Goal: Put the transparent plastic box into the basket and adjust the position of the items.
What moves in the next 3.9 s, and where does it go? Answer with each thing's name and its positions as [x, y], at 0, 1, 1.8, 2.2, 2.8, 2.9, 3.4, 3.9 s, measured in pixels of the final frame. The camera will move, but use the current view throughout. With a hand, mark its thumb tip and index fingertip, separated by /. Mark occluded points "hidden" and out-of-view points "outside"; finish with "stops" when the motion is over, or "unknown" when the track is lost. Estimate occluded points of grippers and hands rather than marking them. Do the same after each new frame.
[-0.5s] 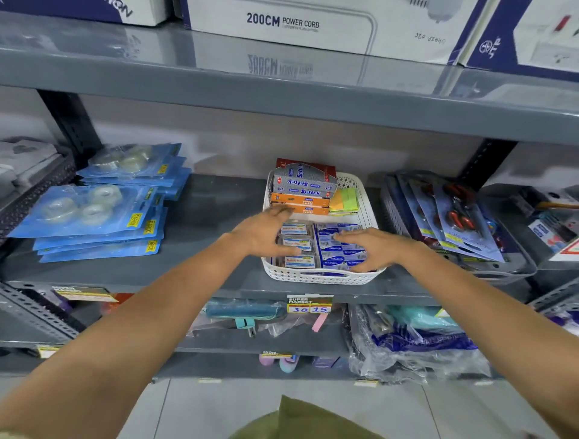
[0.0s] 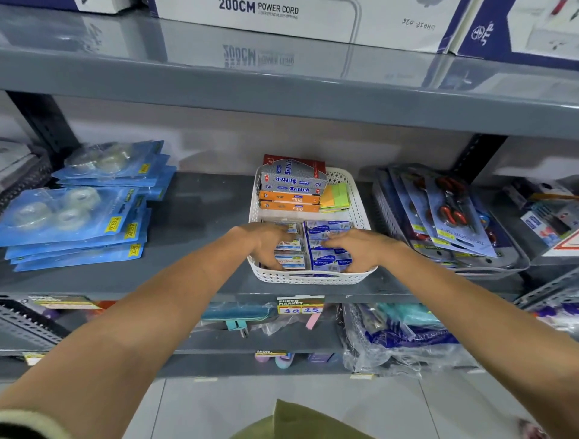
transparent plastic box of erasers: [286, 244] [285, 240] [285, 230] stops
blue and white eraser box: [329, 245] [329, 240] [330, 232] [330, 227] stops
left hand: [284, 269]/[296, 235] [289, 265]/[296, 218] [284, 222]/[273, 193] [258, 230]/[264, 218] [254, 231]/[263, 217] [253, 231]/[264, 217] [250, 230]/[267, 232] [268, 266]/[257, 257]
right hand: [337, 268]/[320, 239] [325, 270]/[318, 223] [343, 212]/[348, 194] [368, 229]/[357, 226] [362, 235]/[356, 222] [362, 235]/[355, 222] [383, 229]/[356, 229] [372, 256]/[365, 259]

